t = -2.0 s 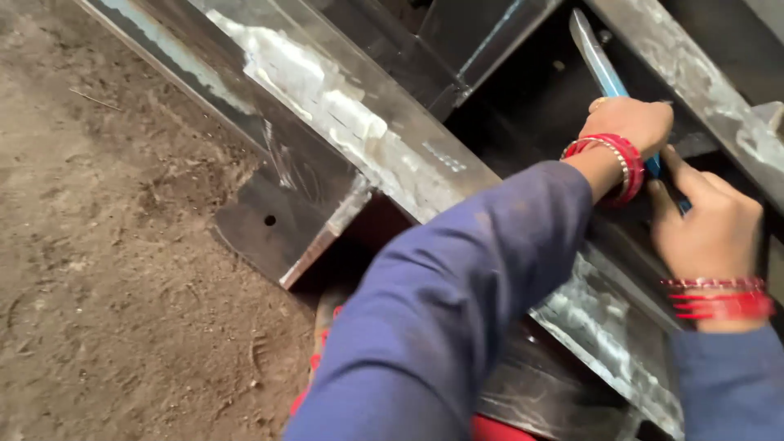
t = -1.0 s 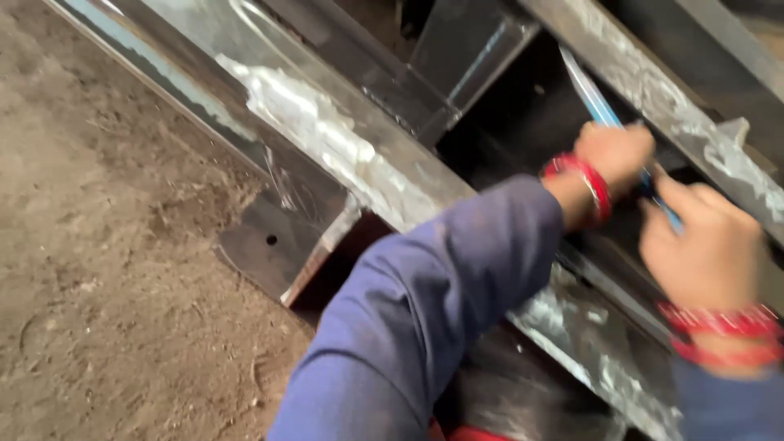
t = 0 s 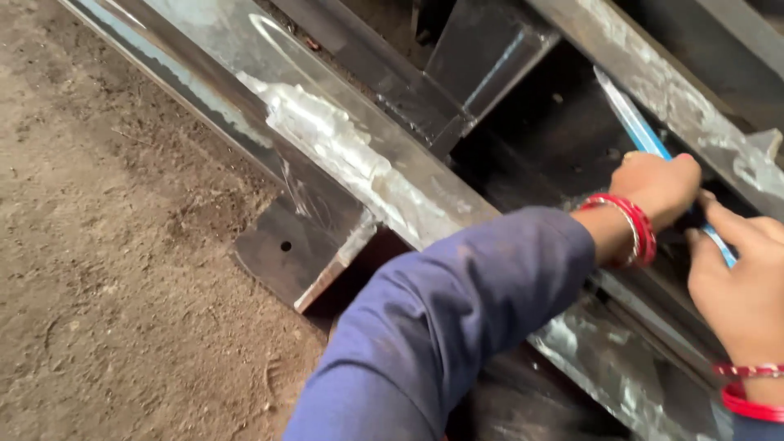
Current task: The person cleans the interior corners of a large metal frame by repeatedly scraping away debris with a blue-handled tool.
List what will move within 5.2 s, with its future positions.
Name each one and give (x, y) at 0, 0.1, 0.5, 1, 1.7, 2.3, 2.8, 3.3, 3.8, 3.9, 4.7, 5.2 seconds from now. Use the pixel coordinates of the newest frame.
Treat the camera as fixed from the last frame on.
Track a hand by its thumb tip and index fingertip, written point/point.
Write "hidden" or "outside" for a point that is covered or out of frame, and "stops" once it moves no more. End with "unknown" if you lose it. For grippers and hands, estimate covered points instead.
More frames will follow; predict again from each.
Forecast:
blue-handled metal chisel: (665, 165) (635, 151) (664, 179) (646, 166) (649, 152) (668, 178) (649, 152) (628, 167) (635, 174) (629, 175) (635, 162) (653, 166)
left hand: (678, 166)/(640, 180) (663, 166)/(635, 165) (673, 178)/(648, 186) (668, 169)/(649, 174) (653, 145)/(648, 175) (673, 166)/(649, 181) (665, 155)/(652, 165) (636, 140)/(602, 156) (628, 132)/(615, 143) (619, 138)/(612, 145) (638, 147)/(638, 165) (656, 154)/(647, 175)
right hand: (687, 228)/(693, 200) (660, 214)/(668, 196) (680, 228)/(689, 200) (674, 231)/(682, 200) (678, 231)/(687, 198) (697, 241)/(707, 213) (681, 228)/(683, 201) (648, 231)/(660, 195) (665, 229)/(675, 203) (673, 226)/(684, 207) (672, 208)/(681, 200) (693, 204)/(716, 195)

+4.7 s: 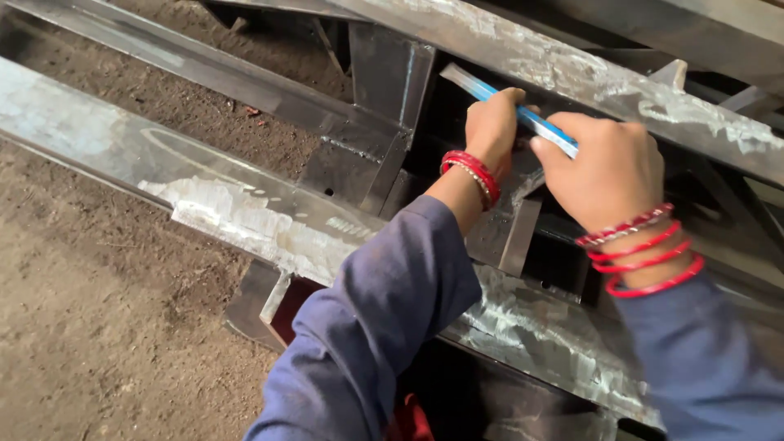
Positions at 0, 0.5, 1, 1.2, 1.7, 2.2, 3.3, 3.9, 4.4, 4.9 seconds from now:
blue-handled metal chisel: (511, 110) (523, 110) (528, 102) (523, 102) (521, 98) (517, 104) (519, 108) (502, 118) (511, 125) (498, 126)
left hand: (519, 90)/(530, 106) (533, 92)/(537, 114) (533, 81)/(546, 109) (530, 80)/(548, 112) (530, 75)/(543, 112) (528, 80)/(542, 115) (534, 91)/(547, 115) (531, 117)/(544, 138) (537, 124)/(543, 144) (513, 122)/(511, 136)
right hand: (542, 147)/(549, 135) (553, 138)/(569, 121) (562, 135)/(578, 119) (557, 136)/(570, 117) (546, 124)/(563, 117) (553, 145)/(567, 139) (544, 136)/(557, 139) (534, 158)/(542, 141) (546, 164)/(555, 147) (532, 160)/(537, 147)

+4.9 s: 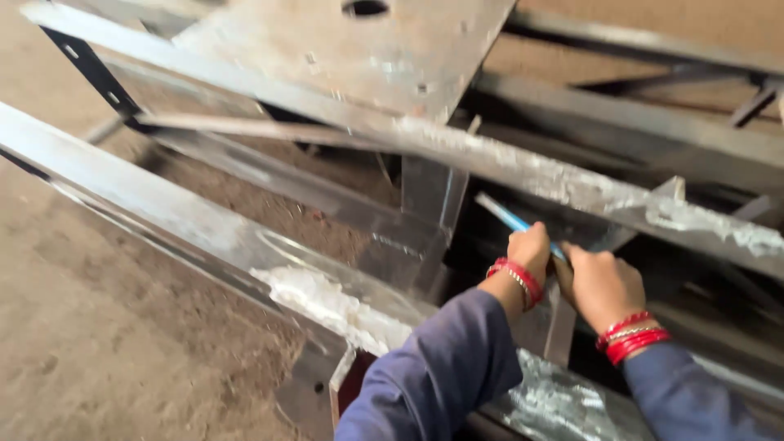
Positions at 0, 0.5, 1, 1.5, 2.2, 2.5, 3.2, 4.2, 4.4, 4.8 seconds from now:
blue-handled metal chisel: (524, 229) (519, 225) (519, 223) (508, 221) (553, 222) (524, 219) (526, 225) (516, 234) (516, 224) (521, 236)
left hand: (538, 224)/(539, 235) (531, 208)/(531, 227) (537, 207)/(533, 225) (528, 205)/(523, 224) (554, 206)/(544, 233) (516, 208)/(511, 224) (528, 222)/(520, 233) (528, 223)/(528, 240) (530, 215)/(529, 231) (536, 224)/(534, 239)
right hand: (556, 259)/(560, 247) (547, 249)/(554, 250) (548, 249)/(559, 253) (530, 244)/(538, 236) (581, 248)/(593, 243) (557, 245)/(576, 247) (557, 259)/(573, 254) (544, 258)/(556, 252) stops

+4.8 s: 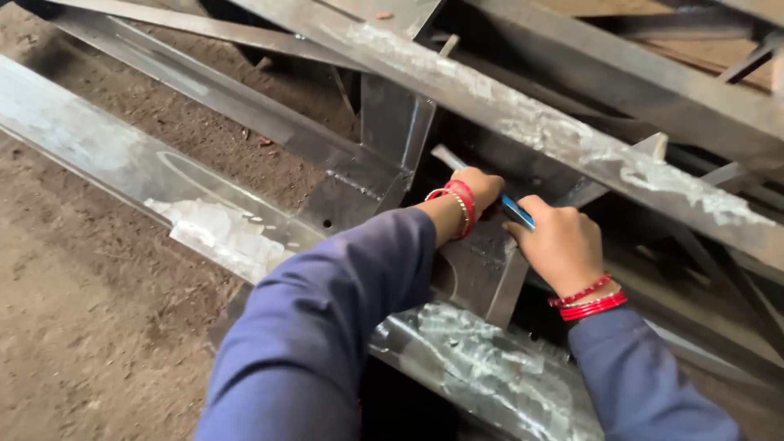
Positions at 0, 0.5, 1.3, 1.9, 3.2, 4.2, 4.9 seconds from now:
blue-handled metal chisel: (486, 187) (487, 179) (495, 181) (494, 185) (517, 182) (514, 182) (500, 180)
left hand: (505, 177)/(500, 193) (504, 168)/(496, 184) (505, 173)/(494, 187) (502, 178)/(491, 190) (509, 163)/(506, 179) (520, 211)/(542, 192) (495, 190)/(506, 185)
right hand: (509, 213)/(524, 203) (516, 216)/(535, 208) (521, 224)/(541, 217) (519, 228)/(538, 220) (558, 225)/(571, 210) (542, 216)/(558, 202) (563, 201)/(570, 187)

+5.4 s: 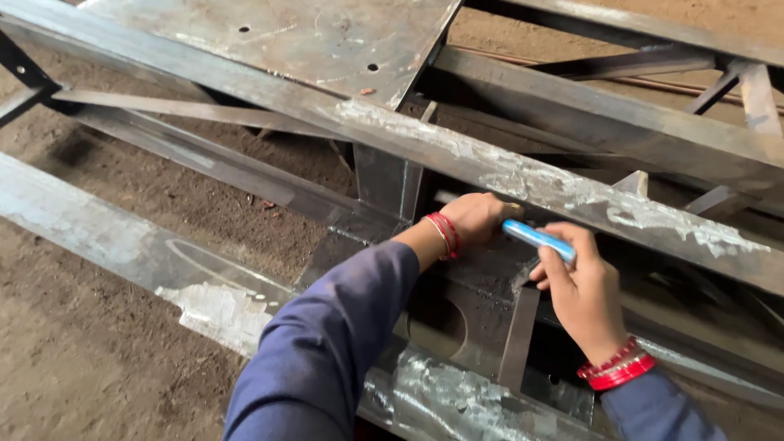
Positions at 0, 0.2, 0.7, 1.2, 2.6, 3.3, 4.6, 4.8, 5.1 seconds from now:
blue-handled metal chisel: (507, 225) (499, 226) (475, 225) (484, 236) (480, 233) (487, 223) (485, 237) (503, 236) (495, 221)
left hand: (504, 238)/(516, 227) (498, 230)/(510, 223) (471, 236)/(478, 230) (501, 250)/(510, 245) (488, 237)/(501, 230) (490, 228)/(496, 220) (495, 249)/(512, 236) (496, 242)/(518, 227) (489, 225)/(513, 208)
right hand: (543, 249)/(548, 232) (543, 246)/(545, 236) (525, 249)/(529, 246) (506, 269)/(527, 259) (518, 253)/(522, 238) (526, 245)/(528, 234) (525, 247)/(538, 237) (524, 250)/(533, 241) (536, 241)/(542, 230)

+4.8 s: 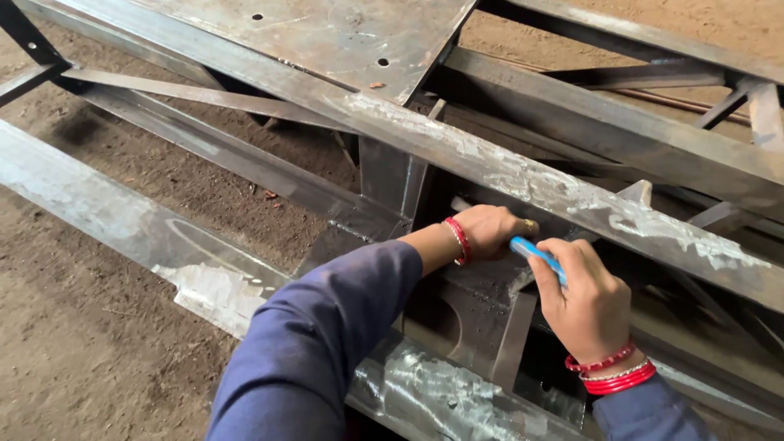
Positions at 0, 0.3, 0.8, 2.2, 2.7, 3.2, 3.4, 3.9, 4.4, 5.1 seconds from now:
blue-handled metal chisel: (512, 241) (506, 226) (493, 233) (491, 236) (498, 242) (501, 240) (500, 241) (504, 244) (489, 246) (482, 254)
left hand: (503, 248)/(527, 236) (498, 231)/(523, 216) (491, 240)/(506, 232) (493, 244)/(512, 235) (490, 247)/(509, 236) (494, 242)/(512, 233) (493, 247)/(508, 242) (488, 248)/(506, 240) (482, 250)/(498, 244) (473, 256)/(483, 247)
right hand: (534, 254)/(543, 246) (547, 247)/(553, 236) (540, 250)/(537, 242) (527, 254)/(525, 247) (524, 257)/(524, 249) (541, 254)/(540, 247) (536, 257)/(537, 252) (542, 261)/(537, 256) (522, 262)/(523, 253) (513, 282)/(525, 281)

